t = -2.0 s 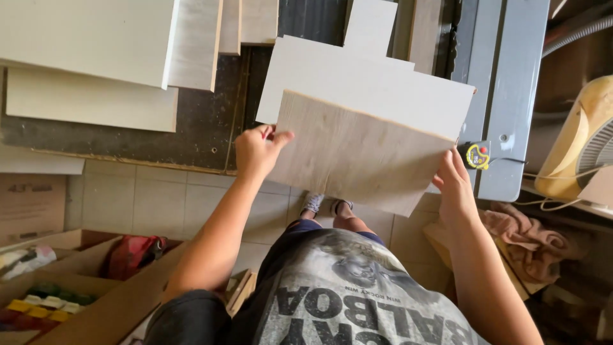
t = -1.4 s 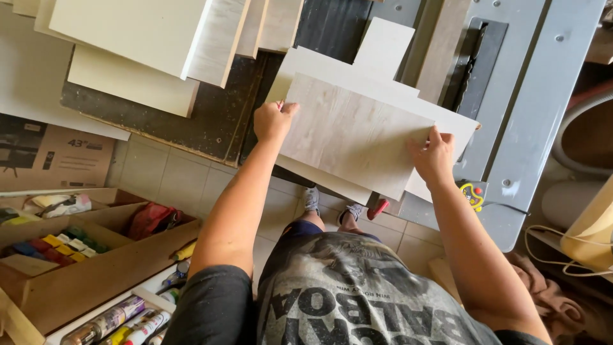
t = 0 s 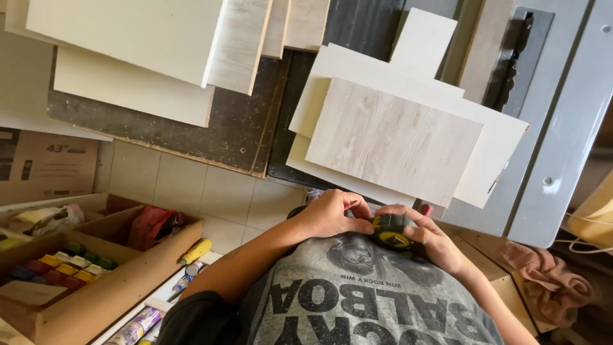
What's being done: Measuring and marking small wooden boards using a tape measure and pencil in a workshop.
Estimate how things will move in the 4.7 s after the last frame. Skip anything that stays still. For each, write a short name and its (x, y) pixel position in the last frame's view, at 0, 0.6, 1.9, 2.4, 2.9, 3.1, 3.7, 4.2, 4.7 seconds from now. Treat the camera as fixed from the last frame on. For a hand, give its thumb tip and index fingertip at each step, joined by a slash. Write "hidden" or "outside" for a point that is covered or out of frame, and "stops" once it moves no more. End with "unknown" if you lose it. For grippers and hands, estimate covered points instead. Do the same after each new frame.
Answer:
yellow and black tape measure: (393, 231) (382, 232) (490, 221) (487, 221) stops
white pencil with pink tip: hidden hidden (294, 147) (313, 156) (353, 153) (355, 153) (369, 151) (394, 139) (378, 151)
left hand: (377, 230)/(372, 220) (344, 220)/(339, 210) (310, 152)/(301, 150) (293, 127)/(318, 154) (367, 160)/(368, 159) (366, 159)/(367, 158) (384, 158)/(384, 156) (407, 162)/(408, 147) (395, 158)/(392, 159)
right hand: (406, 230)/(381, 208) (364, 247)/(362, 220) (474, 203)/(471, 216) (471, 202)/(468, 215) stops

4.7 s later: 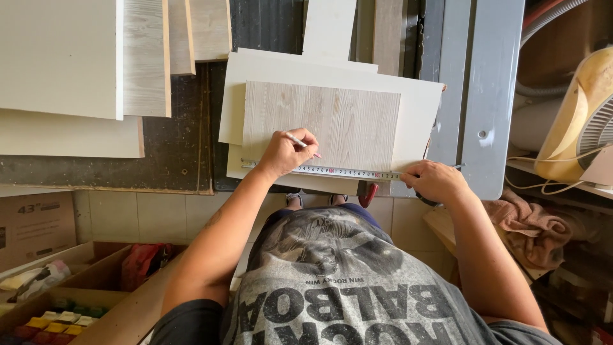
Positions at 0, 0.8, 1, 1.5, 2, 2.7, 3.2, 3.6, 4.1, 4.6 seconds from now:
yellow and black tape measure: (427, 192) (427, 192) (427, 192) (426, 192) (426, 191) (425, 196) (356, 240) (333, 259) (327, 258) (322, 254)
white pencil with pink tip: (302, 144) (301, 147) (300, 145) (304, 147) (302, 143) (296, 139) (208, 131) (234, 144) (244, 143) (279, 129)
left hand: (320, 147)/(318, 149) (317, 153)/(315, 153) (315, 153)/(314, 154) (319, 157)/(319, 155) (318, 151)/(316, 150) (311, 145)/(310, 146) (231, 125)/(229, 127) (249, 145)/(247, 149) (262, 145)/(261, 147) (296, 130)/(305, 130)
right hand: (405, 176)/(409, 190) (405, 178)/(409, 191) (407, 178)/(409, 191) (407, 177)/(410, 191) (406, 177)/(409, 191) (402, 182)/(405, 192) (349, 212)/(344, 221) (333, 232)/(326, 245) (329, 229)/(324, 234) (326, 225)/(320, 228)

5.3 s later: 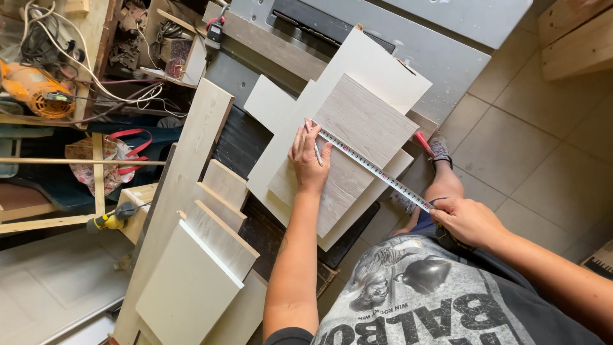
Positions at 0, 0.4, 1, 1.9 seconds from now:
yellow and black tape measure: (452, 234) (452, 233) (457, 228) (460, 224)
white pencil with pink tip: (314, 144) (313, 161) (335, 167) (338, 167)
left hand: (330, 143)/(321, 128) (322, 151)/(320, 137) (354, 161)/(351, 160) (355, 160)/(351, 164)
right hand: (435, 211)/(441, 226) (433, 211)/(434, 221) (437, 202)/(441, 215) (442, 197)/(447, 212)

